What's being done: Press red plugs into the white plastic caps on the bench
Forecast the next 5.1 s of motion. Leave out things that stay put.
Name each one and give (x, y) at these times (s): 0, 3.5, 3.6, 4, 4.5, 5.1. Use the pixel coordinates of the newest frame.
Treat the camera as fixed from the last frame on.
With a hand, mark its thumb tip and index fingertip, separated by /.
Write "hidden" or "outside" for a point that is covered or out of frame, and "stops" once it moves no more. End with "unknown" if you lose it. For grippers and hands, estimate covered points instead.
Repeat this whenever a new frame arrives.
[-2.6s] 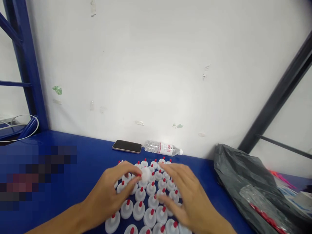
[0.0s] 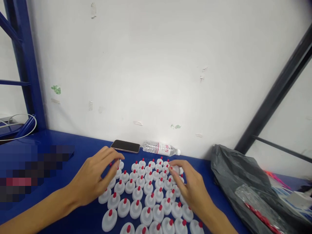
white plastic cap: hidden (158, 180) (191, 158) (187, 164) (183, 171) (182, 171)
left hand: (118, 161)/(123, 161) (128, 172)/(119, 190) (116, 150)/(104, 166) (112, 153)/(108, 154) (111, 160)/(108, 157) (117, 165)/(114, 163)
right hand: (172, 170)/(170, 167) (168, 178)/(160, 167) (185, 158)/(183, 153) (182, 158)/(185, 163) (182, 165)/(187, 169) (171, 170)/(163, 169)

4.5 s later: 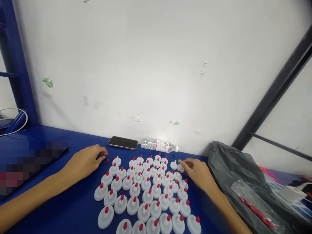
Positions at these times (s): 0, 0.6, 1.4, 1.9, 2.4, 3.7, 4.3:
white plastic cap: hidden hidden (152, 187) (142, 194) (178, 156) (165, 161) (166, 157)
left hand: (107, 157)/(104, 154) (113, 162)/(111, 160) (119, 166)/(124, 167) (134, 193)/(134, 194) unknown
right hand: (179, 161)/(184, 165) (169, 166)/(160, 166) (150, 192)/(145, 177) (138, 209)/(134, 185) (173, 162)/(170, 151) (164, 161)/(167, 162) (167, 157)/(163, 156)

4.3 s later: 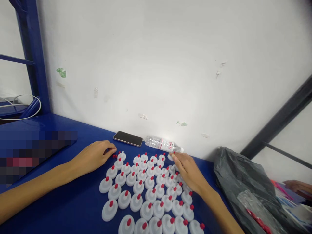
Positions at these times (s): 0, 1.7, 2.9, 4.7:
white plastic cap: hidden (166, 167) (174, 157) hidden
left hand: (117, 154)/(113, 152) (114, 143)/(104, 161) (113, 154)/(111, 151) (131, 187)/(134, 201)
right hand: (173, 157)/(167, 156) (171, 166)/(163, 161) (168, 157)/(170, 154) (135, 203)/(137, 187)

